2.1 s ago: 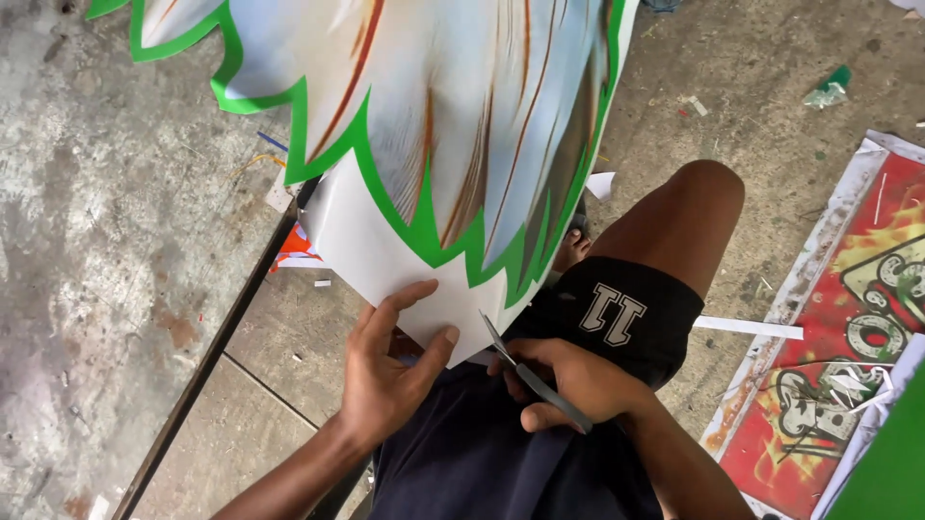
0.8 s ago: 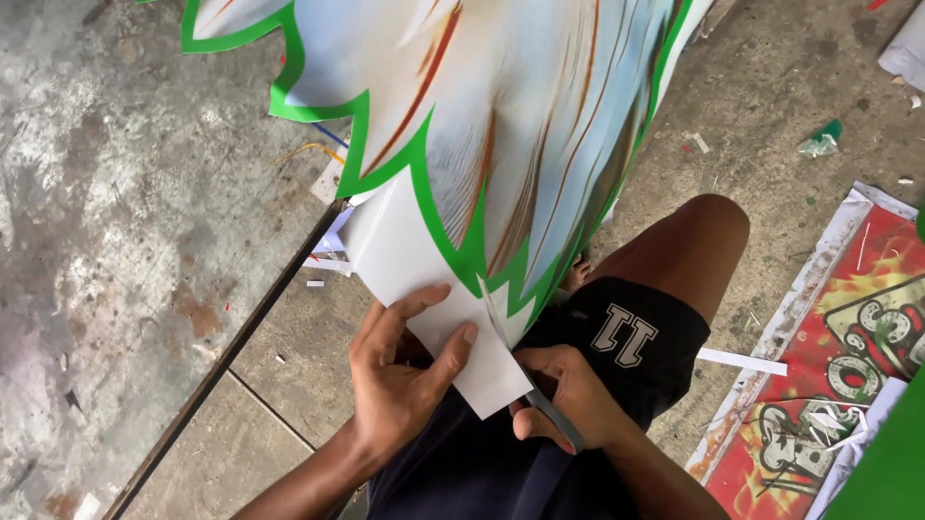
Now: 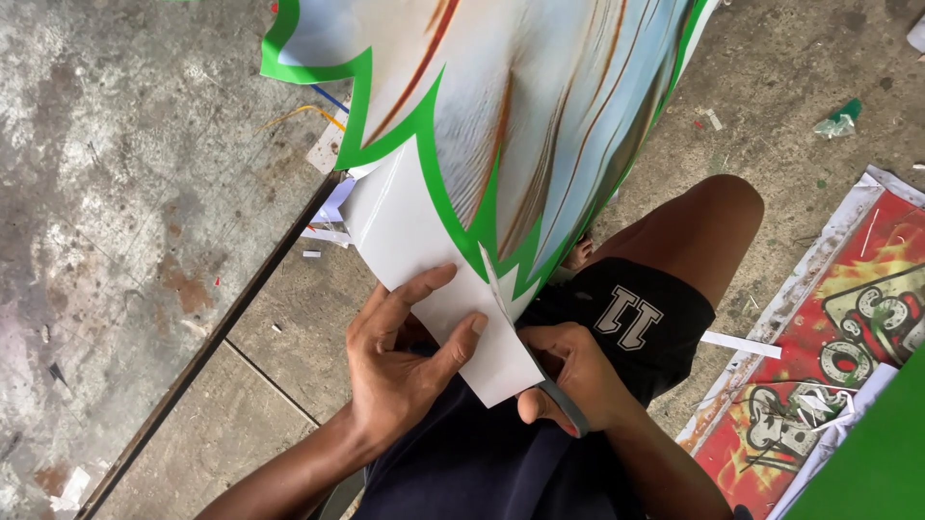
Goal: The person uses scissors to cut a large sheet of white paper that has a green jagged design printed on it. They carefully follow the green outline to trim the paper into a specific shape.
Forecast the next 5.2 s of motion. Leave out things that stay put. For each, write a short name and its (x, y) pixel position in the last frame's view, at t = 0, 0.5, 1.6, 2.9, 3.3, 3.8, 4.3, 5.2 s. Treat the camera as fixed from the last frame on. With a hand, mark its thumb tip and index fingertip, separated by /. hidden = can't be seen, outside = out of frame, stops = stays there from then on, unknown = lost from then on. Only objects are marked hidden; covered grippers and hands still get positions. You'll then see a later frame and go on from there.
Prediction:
grey-handled scissors: (541, 378) (531, 360) (534, 342) (531, 344) (529, 345) (526, 344) (512, 340) (513, 346)
large green-outlined wing print sheet: (484, 123) (479, 128) (478, 133) (479, 134) (477, 135) (471, 134) (463, 125) (460, 126)
left hand: (476, 322)/(447, 269) (474, 322)/(447, 276) (475, 324)/(449, 279) (471, 328)/(446, 279) (472, 330)/(446, 279) (463, 321)/(439, 277) (430, 293)/(394, 244) (430, 294)/(395, 245)
right hand: (522, 411)/(504, 380) (520, 404)/(503, 379) (528, 402)/(541, 371) (520, 397)/(529, 371) (515, 398)/(515, 368) (511, 397)/(514, 372) (501, 394)/(519, 368) (486, 390)/(512, 373)

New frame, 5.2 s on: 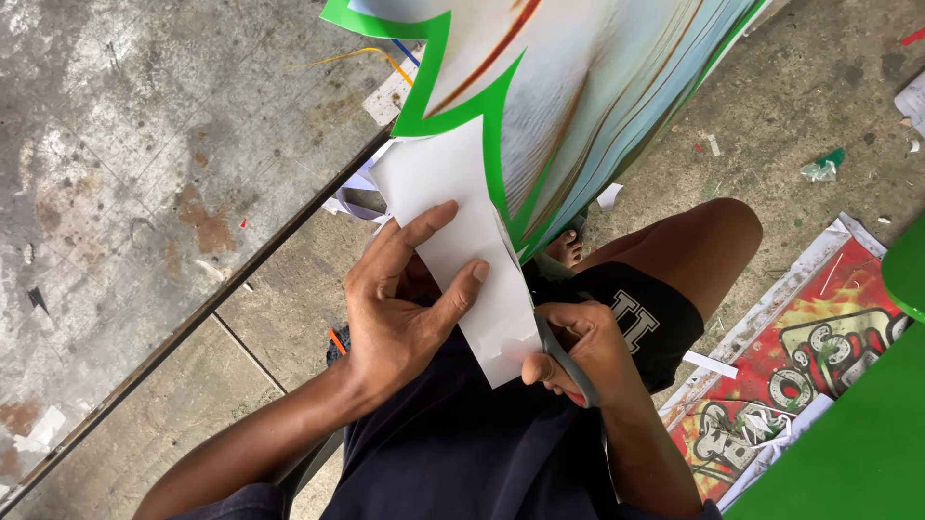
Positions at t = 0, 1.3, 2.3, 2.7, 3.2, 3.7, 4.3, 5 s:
grey-handled scissors: (543, 331) (541, 333) (536, 334) (533, 334) (529, 333) (525, 332) (520, 326) (518, 325)
large green-outlined wing print sheet: (546, 94) (541, 92) (535, 78) (532, 83) (527, 85) (523, 82) (515, 71) (511, 73)
left hand: (478, 265)/(450, 209) (479, 271)/(449, 213) (458, 247)/(433, 192) (458, 248)/(434, 195) (457, 248)/(434, 196) (459, 250)/(435, 197) stops
right hand: (517, 371)/(534, 358) (516, 360)/(517, 346) (514, 360)/(510, 340) (507, 357)/(502, 334) (501, 354)/(497, 330) (498, 354)/(497, 336) (488, 346)/(487, 322) (478, 341)/(484, 320)

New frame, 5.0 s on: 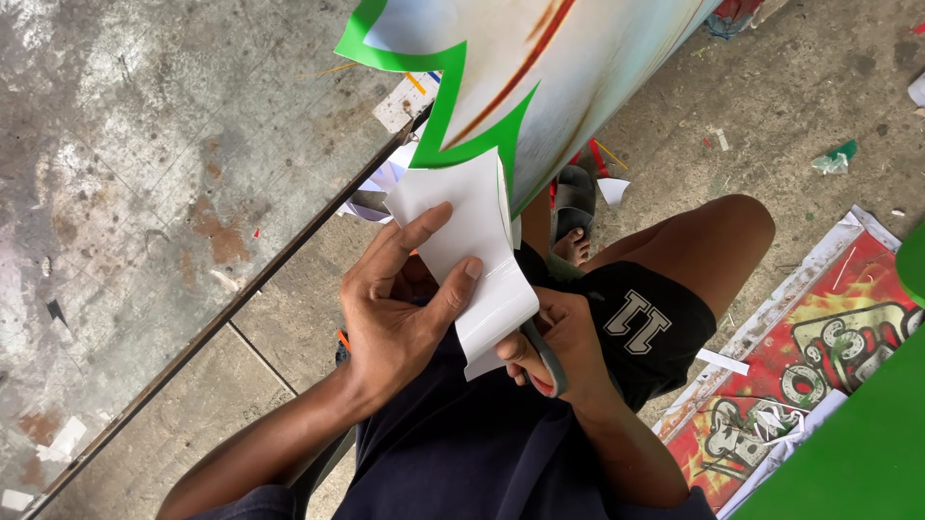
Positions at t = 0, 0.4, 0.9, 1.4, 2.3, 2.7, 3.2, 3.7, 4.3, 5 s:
grey-handled scissors: (529, 331) (525, 331) (528, 329) (530, 272) (501, 202) (496, 200) (495, 195) (493, 194) (494, 192) (493, 179)
large green-outlined wing print sheet: (520, 79) (522, 77) (526, 60) outside (528, 9) (516, 16) (511, 22) (507, 25) (507, 22) (510, 17)
white paper offcut strip: hidden hidden hidden (477, 307) (457, 291) stops
left hand: (472, 264)/(447, 211) (472, 264)/(441, 206) (474, 267)/(431, 197) (443, 245)/(427, 192) (468, 259)/(437, 201) stops
right hand: (490, 347)/(494, 325) (485, 345)/(490, 323) (499, 346)/(490, 321) (563, 338)/(481, 307) (487, 278)/(475, 279) (481, 276)/(487, 290) (475, 279)/(480, 291) (474, 280)/(481, 295) (474, 278)/(487, 301) (470, 285)/(472, 302)

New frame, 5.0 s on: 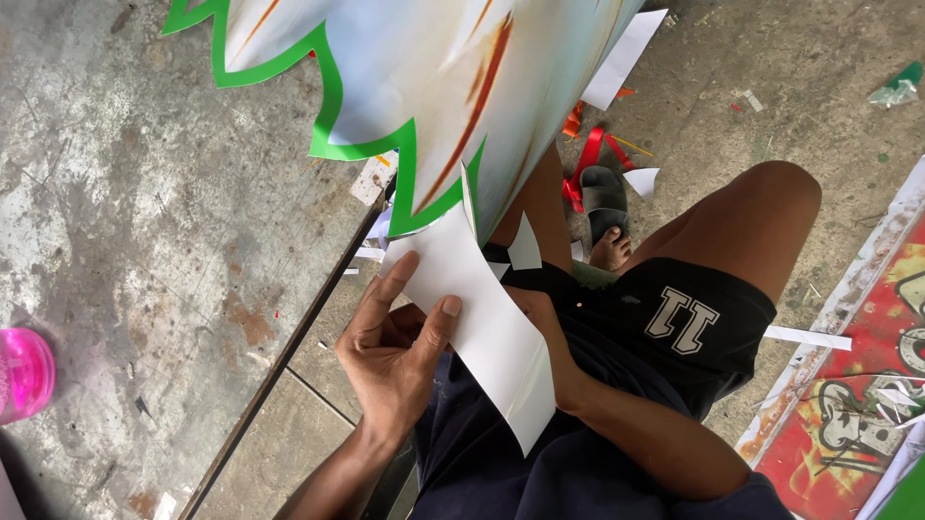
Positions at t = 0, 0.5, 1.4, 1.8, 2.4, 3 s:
grey-handled scissors: (471, 220) (469, 215) (467, 217) (549, 336) (653, 473) (760, 222)
large green-outlined wing print sheet: (434, 87) (433, 84) (432, 80) (420, 44) (538, 54) outside
white paper offcut strip: (481, 324) (480, 324) (475, 325) (493, 349) stops
left hand: (452, 305)/(416, 257) (453, 304)/(418, 257) (444, 305)/(411, 263) (448, 279)/(404, 220) (589, 198)/(590, 151) (577, 235)/(567, 235)
right hand: (470, 322)/(474, 338) (464, 323)/(466, 335) (463, 315)/(461, 325) (532, 393)/(533, 376) outside/(599, 465) (738, 226)/(691, 223)

